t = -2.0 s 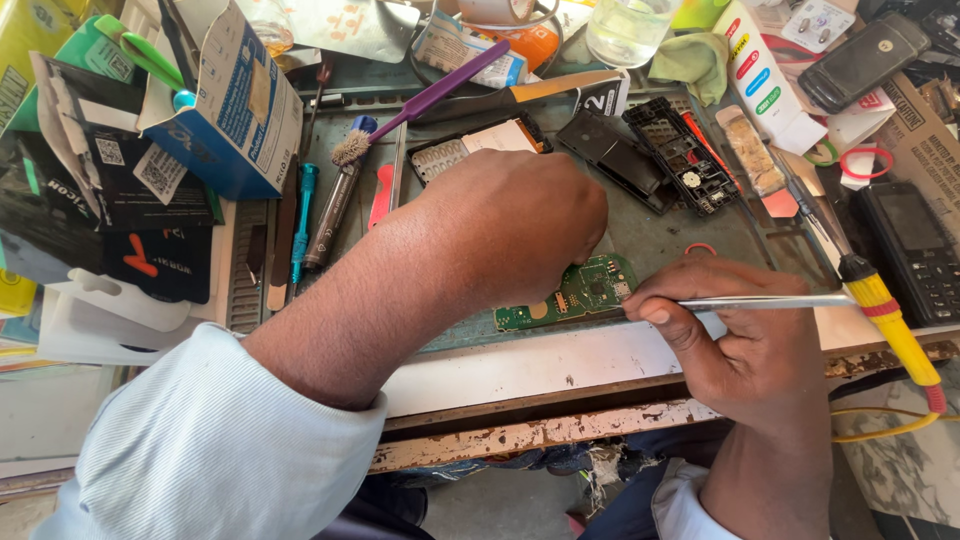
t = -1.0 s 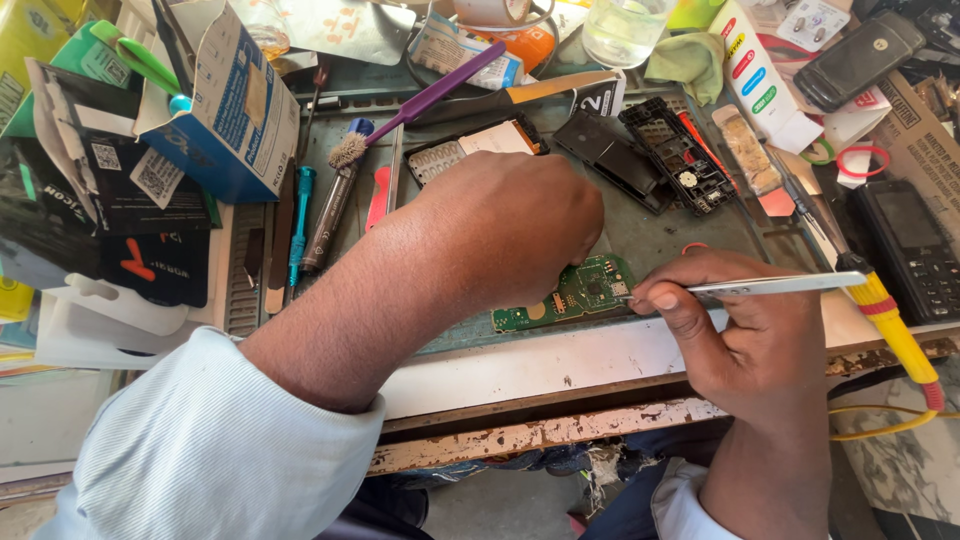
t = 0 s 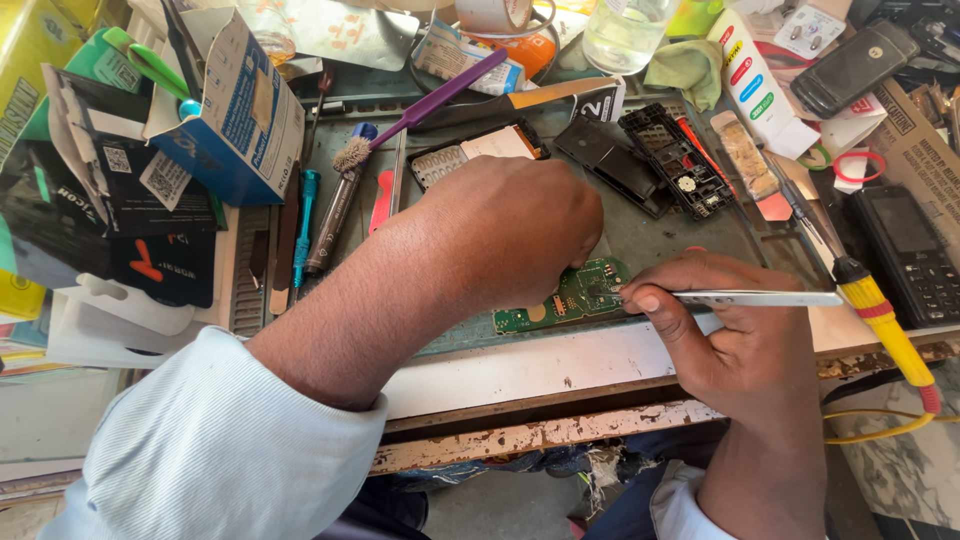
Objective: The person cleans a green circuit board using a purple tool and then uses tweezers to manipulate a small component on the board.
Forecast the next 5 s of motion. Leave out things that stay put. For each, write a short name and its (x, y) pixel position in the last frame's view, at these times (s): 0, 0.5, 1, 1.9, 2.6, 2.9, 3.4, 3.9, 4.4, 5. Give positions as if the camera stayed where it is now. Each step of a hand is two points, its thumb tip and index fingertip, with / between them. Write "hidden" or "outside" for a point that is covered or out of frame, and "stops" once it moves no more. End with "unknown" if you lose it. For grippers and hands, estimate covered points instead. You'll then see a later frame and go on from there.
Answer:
metal tweezers: (727, 297) (722, 306) (728, 302) (691, 321) (694, 331) (695, 325) (695, 320) (697, 326) (655, 342) (649, 346)
left hand: (531, 263)/(553, 262) (534, 264)/(555, 261) (531, 266)/(557, 261) (547, 284)/(554, 264) (538, 261)/(547, 260) (535, 263)/(549, 262) (537, 267)/(545, 264) (544, 260)/(562, 268) (528, 273)/(535, 266) (539, 254)/(537, 250)
right hand: (638, 294)/(639, 291) (638, 294)/(639, 291) (637, 296)/(642, 296) (601, 317)/(608, 301) (606, 328)/(609, 316) (606, 322)/(615, 313) (606, 320)/(613, 313) (614, 324)/(616, 298) (581, 328)/(600, 300) (580, 329)/(585, 302)

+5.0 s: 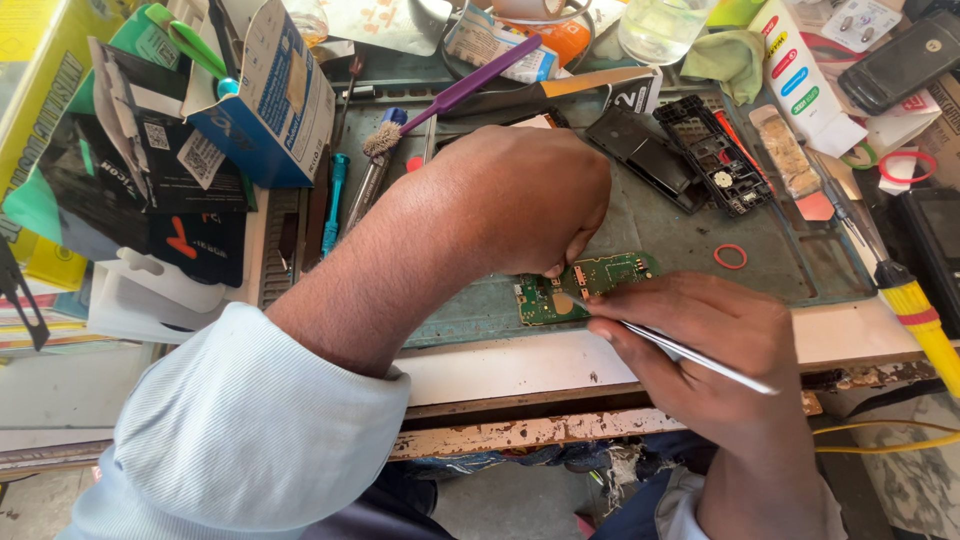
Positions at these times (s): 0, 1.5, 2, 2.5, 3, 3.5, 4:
metal tweezers: (670, 345) (660, 345) (657, 345) (674, 339) (681, 336) (696, 302) (691, 327)
left hand: (560, 247)/(558, 244) (522, 259)/(535, 225) (521, 268)/(528, 231) (523, 268)/(537, 226) (566, 271)/(576, 257) (527, 247)/(522, 236) (539, 259)/(534, 247)
right hand: (600, 326)/(607, 298) (592, 322)/(598, 298) (591, 320)/(596, 294) (602, 317)/(613, 292) (611, 311)/(626, 282) (644, 290)/(660, 253) (629, 308)/(635, 280)

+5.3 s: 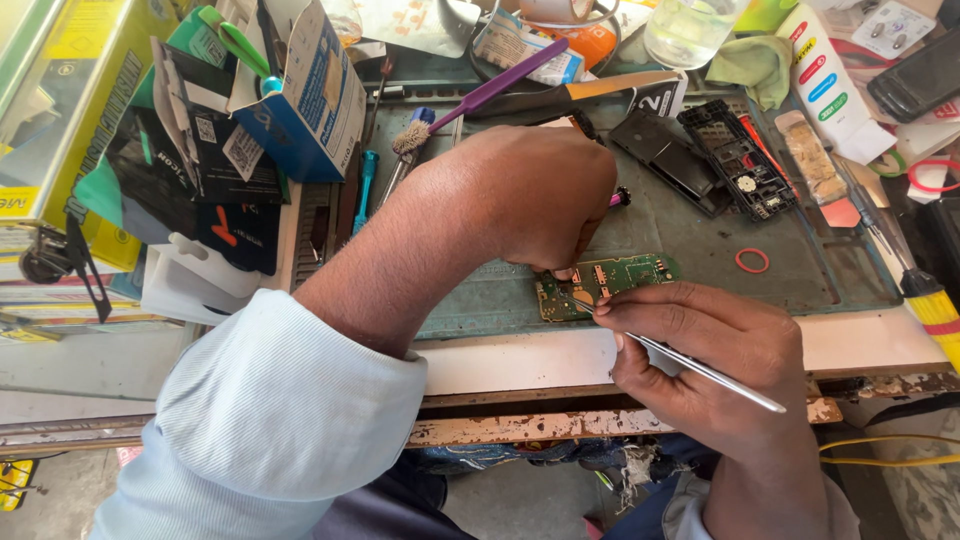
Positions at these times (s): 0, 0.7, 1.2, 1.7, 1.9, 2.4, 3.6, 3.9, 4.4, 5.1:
metal tweezers: (679, 357) (671, 375) (651, 376) (645, 370) (640, 366) (647, 366) (644, 362) (640, 357) (633, 361) (631, 369)
left hand: (558, 261)/(560, 235) (560, 275)/(561, 257) (566, 281)/(566, 248) (562, 281)/(565, 242) (562, 280)/(568, 243) (562, 279)/(565, 240) (560, 280)/(566, 241) (559, 280)/(564, 242) (558, 280)/(564, 235) (561, 276)/(568, 229)
right hand: (617, 325)/(613, 308) (603, 337)/(607, 326) (591, 344)/(592, 329) (591, 343)/(588, 327) (590, 342)/(587, 320) (590, 339)/(587, 320) (587, 332)/(590, 315) (587, 334)/(586, 310) (586, 335)/(583, 315) (586, 340)/(584, 320)

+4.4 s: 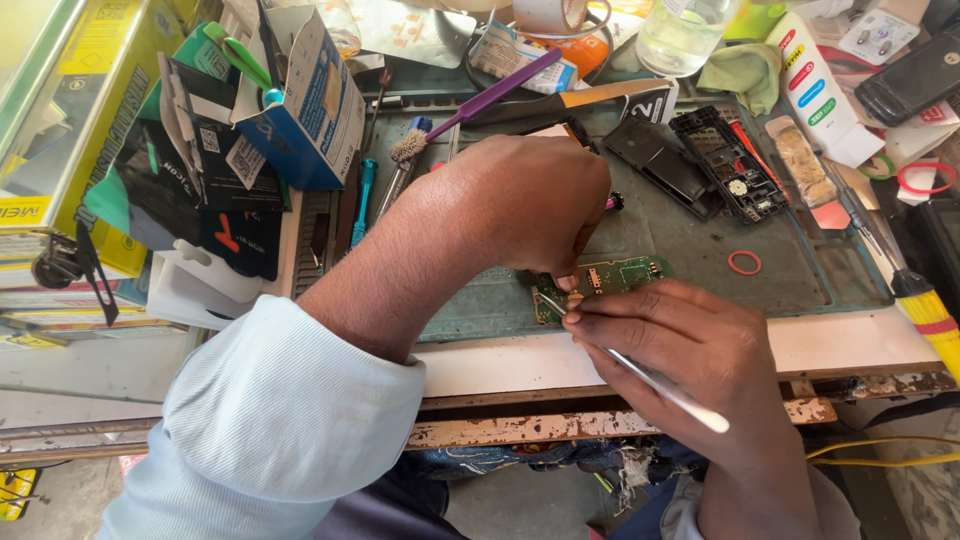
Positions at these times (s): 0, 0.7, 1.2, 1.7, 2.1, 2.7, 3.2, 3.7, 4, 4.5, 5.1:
metal tweezers: (631, 364) (629, 372) (621, 376) (636, 373) (686, 371) stops
right hand: (585, 338)/(582, 319) (584, 343)/(582, 323) (584, 340)/(575, 329) (586, 338)/(590, 326) (613, 343)/(615, 323) (605, 334)/(608, 317) (605, 334)/(609, 318) (603, 337)/(609, 314) (607, 331)/(616, 315) (602, 330)/(613, 317) (602, 337)/(610, 321)

